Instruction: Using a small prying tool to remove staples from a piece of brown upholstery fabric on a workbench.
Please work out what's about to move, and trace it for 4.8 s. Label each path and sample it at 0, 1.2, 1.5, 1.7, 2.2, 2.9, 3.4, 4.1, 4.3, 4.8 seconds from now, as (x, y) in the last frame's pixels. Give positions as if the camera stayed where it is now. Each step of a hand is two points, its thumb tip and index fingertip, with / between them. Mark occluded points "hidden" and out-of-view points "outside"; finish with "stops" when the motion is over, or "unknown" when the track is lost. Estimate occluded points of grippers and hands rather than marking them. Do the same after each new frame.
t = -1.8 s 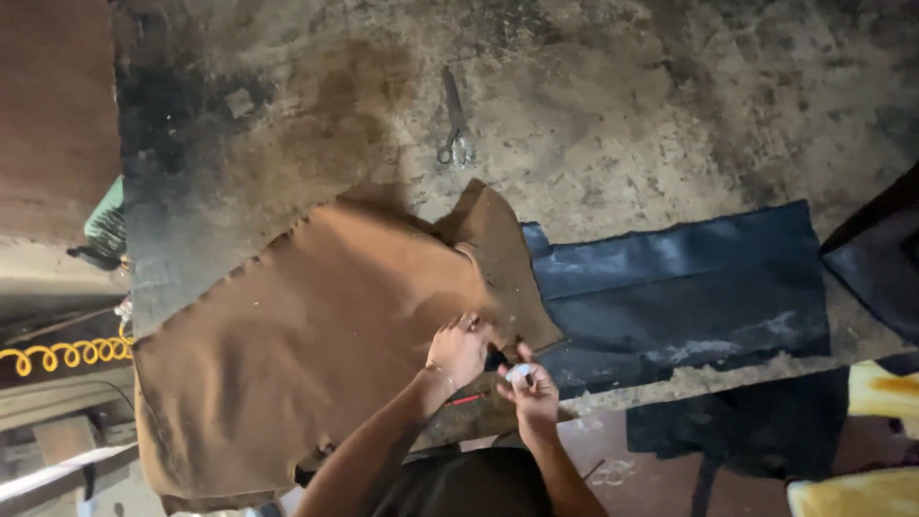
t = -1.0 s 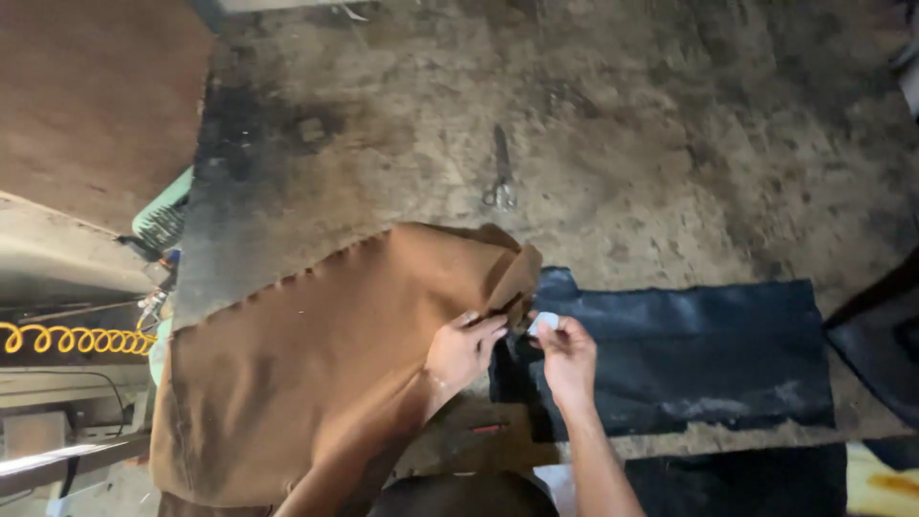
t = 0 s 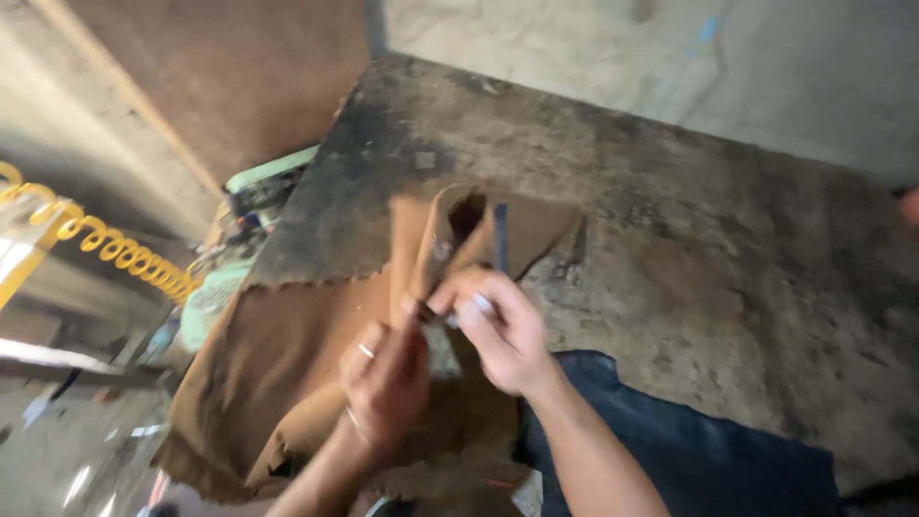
brown upholstery fabric: (345, 327) (366, 395) (361, 393) (357, 395) (360, 393) (355, 390) stops
small flat white tool: (482, 304) (525, 393) (538, 387) (544, 392) (528, 387) (534, 393) (522, 396) (553, 388) (529, 376) (513, 376)
left hand: (420, 327)/(419, 297) (519, 384)/(526, 380) (511, 382)/(511, 363) (509, 380)/(509, 366) (507, 385)/(507, 397) (508, 384)/(511, 384) (503, 381)/(505, 382) (503, 373)/(503, 369) stops
right hand: (474, 305)/(457, 306) (517, 403)/(527, 392) (531, 394)/(539, 387) (542, 393)/(540, 393) (528, 390)/(522, 387) (532, 389)/(531, 400) (522, 395)/(525, 406) (551, 382)/(550, 391) (529, 380)/(534, 378) (513, 380)/(519, 370)

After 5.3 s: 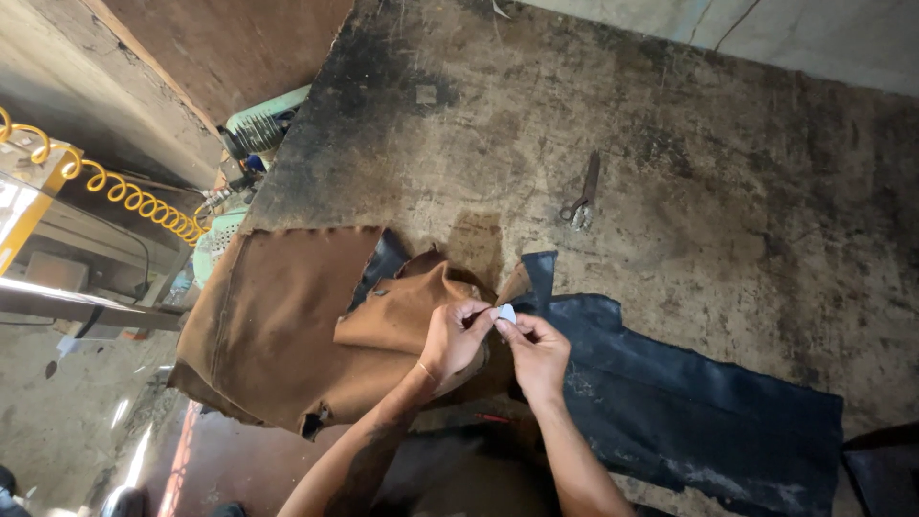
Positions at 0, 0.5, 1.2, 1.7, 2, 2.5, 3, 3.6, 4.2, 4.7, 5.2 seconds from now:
small flat white tool: (504, 313) (503, 318) (516, 305) (504, 313) (527, 310) (527, 322) (542, 317) (525, 322) (534, 324) (547, 308) (550, 303)
left hand: (494, 311)/(496, 309) (484, 307)/(483, 307) (489, 309)/(494, 307) (475, 303)/(482, 304) (493, 328)/(503, 307) (503, 314)/(503, 314) (512, 325)/(516, 328) (500, 314)/(502, 320) (482, 306)/(489, 305) (510, 326)/(503, 332) (510, 332)/(506, 321)
right hand: (502, 322)/(513, 317) (497, 320)/(503, 311) (512, 312)/(518, 314) (505, 321)/(511, 323) (522, 319)/(528, 321) (523, 325)/(528, 326) (535, 317)/(539, 329) (522, 327)/(528, 335) (529, 327)/(536, 335) (540, 315)/(546, 313) (547, 302)/(548, 304)

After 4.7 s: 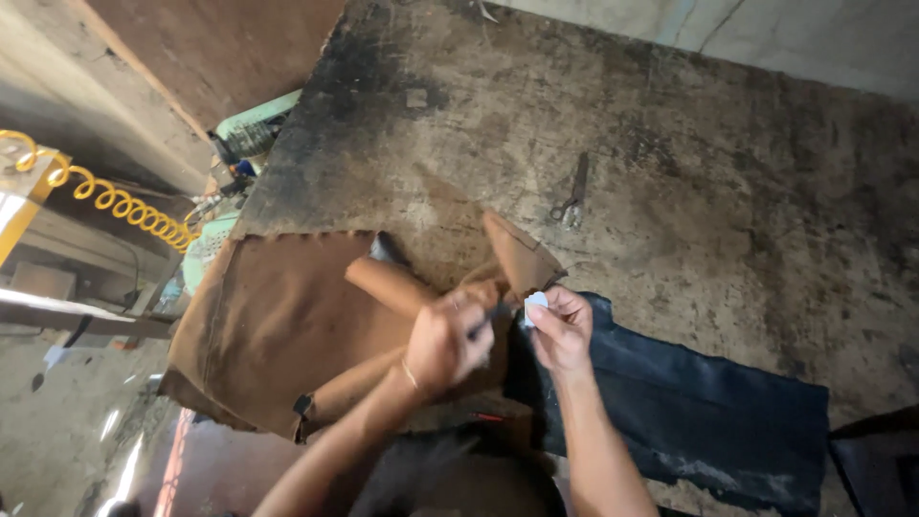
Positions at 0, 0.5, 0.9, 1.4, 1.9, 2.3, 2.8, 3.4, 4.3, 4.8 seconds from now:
small flat white tool: (536, 303) (538, 298) (512, 311) (512, 314) (512, 312) (505, 317) (517, 307) (552, 330) (519, 320) (523, 323)
left hand: (499, 321)/(492, 327) (500, 327)/(495, 316) (497, 324)/(492, 320) (496, 326)/(490, 320) (493, 329)/(484, 322) (488, 334)/(478, 325) (480, 333)/(471, 322) (504, 327)/(502, 321) (497, 331)/(500, 331) (487, 333)/(487, 330)
right hand: (528, 309)/(534, 308) (535, 297)/(536, 299) (502, 322)/(509, 316) (502, 316)/(511, 319) (502, 316)/(511, 322) (505, 328)/(509, 329) (507, 311)/(514, 313) (539, 338)/(544, 338) (511, 324)/(518, 340) (518, 327)/(522, 338)

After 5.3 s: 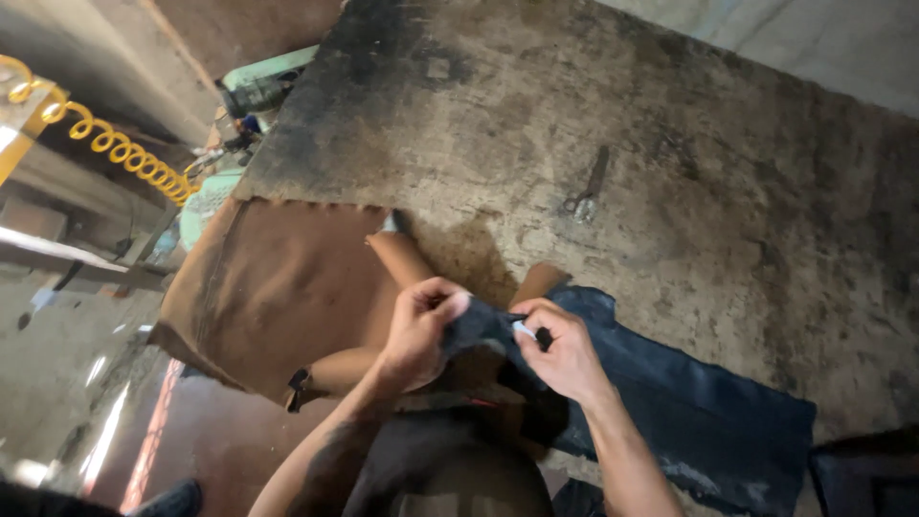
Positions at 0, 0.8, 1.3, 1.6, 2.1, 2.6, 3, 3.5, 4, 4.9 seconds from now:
brown upholstery fabric: (336, 302) (334, 303) (329, 305) (328, 303) (333, 304) (333, 303) (348, 303) stops
small flat white tool: (521, 329) (530, 314) (524, 320) (522, 318) (530, 317) (544, 285) (574, 303) (570, 315) (550, 322) (551, 312)
left hand: (472, 307)/(475, 305) (522, 330)/(519, 319) (506, 320)/(506, 319) (505, 321)/(505, 319) (505, 331)/(503, 311) (498, 316)/(493, 290) (526, 336)/(508, 303) (516, 330)/(512, 331) (532, 325)/(533, 317) (532, 318)/(535, 317)
right hand: (515, 328)/(526, 338) (527, 318)/(527, 324) (521, 320)/(522, 331) (517, 318)/(521, 333) (521, 317)/(519, 325) (533, 290)/(530, 295) (577, 301)/(575, 304) (566, 305)/(566, 308) (545, 322)/(549, 326) (542, 312)/(547, 316)

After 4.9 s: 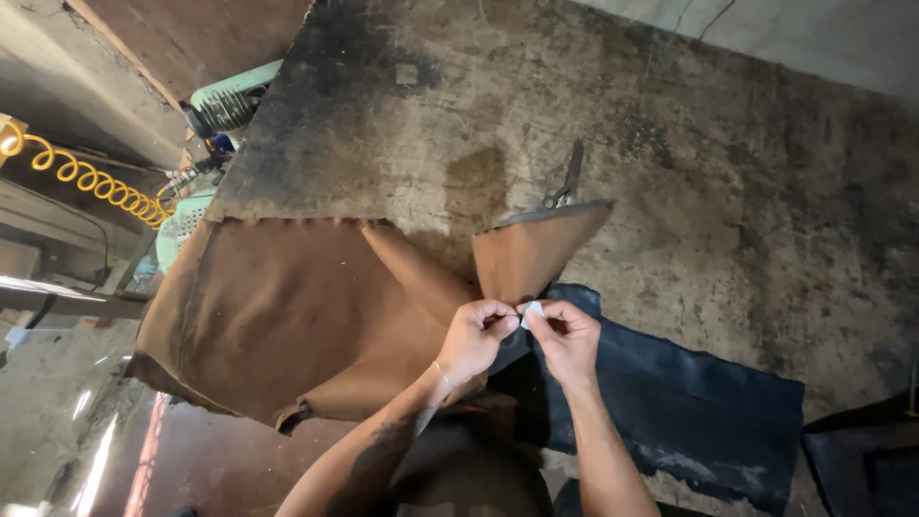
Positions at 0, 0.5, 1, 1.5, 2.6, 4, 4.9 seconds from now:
small flat white tool: (533, 312) (534, 314) (529, 326) (523, 322) (520, 337) (522, 325) (520, 329)
left hand: (516, 318)/(519, 317) (514, 323)/(519, 320) (500, 325)/(504, 325) (499, 327)/(504, 328) (481, 340)/(485, 337) (509, 329)/(504, 329) (491, 326)/(496, 326)
right hand: (524, 313)/(529, 316) (528, 314)/(536, 329) (524, 324)/(534, 335) (517, 321)/(526, 332) (508, 345)/(522, 349) (518, 329)/(519, 333) (514, 331)/(520, 339)

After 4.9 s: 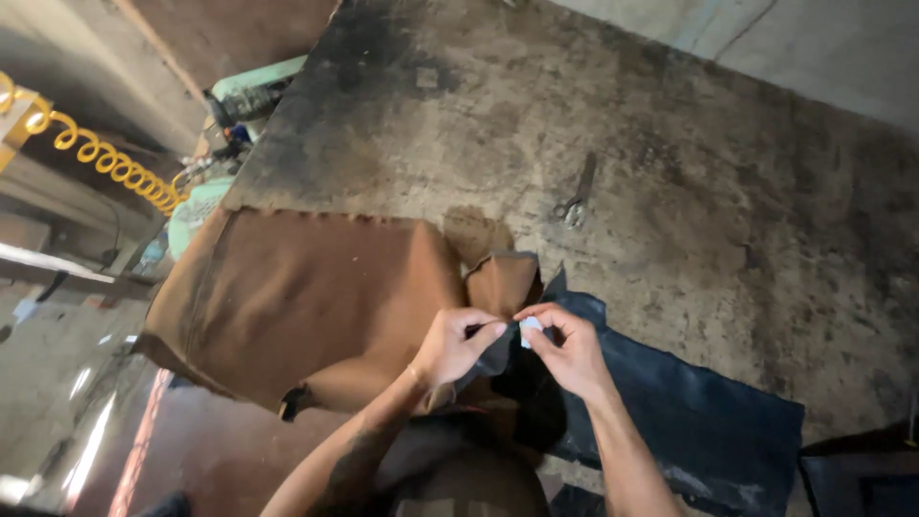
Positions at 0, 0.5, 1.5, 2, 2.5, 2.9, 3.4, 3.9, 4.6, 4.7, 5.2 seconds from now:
small flat white tool: (530, 329) (531, 341) (537, 334) (539, 314) (529, 316) (526, 319) (534, 322) (526, 332) (555, 317) (540, 328) (532, 319)
left hand: (502, 325)/(506, 325) (484, 317)/(485, 315) (514, 327)/(513, 309) (508, 325)/(505, 307) (504, 327)/(510, 321) (503, 331)/(511, 326) (492, 329)/(497, 325) (473, 319)/(478, 313) (510, 333)/(513, 326) stops
right hand: (525, 331)/(530, 339) (524, 339)/(530, 345) (538, 337)/(543, 339) (531, 314)/(532, 323) (526, 316)/(525, 327) (524, 321)/(528, 333) (529, 325)/(530, 335) (526, 333)/(537, 343) (556, 314)/(554, 319) (538, 325)/(540, 332) (527, 320)/(531, 333)

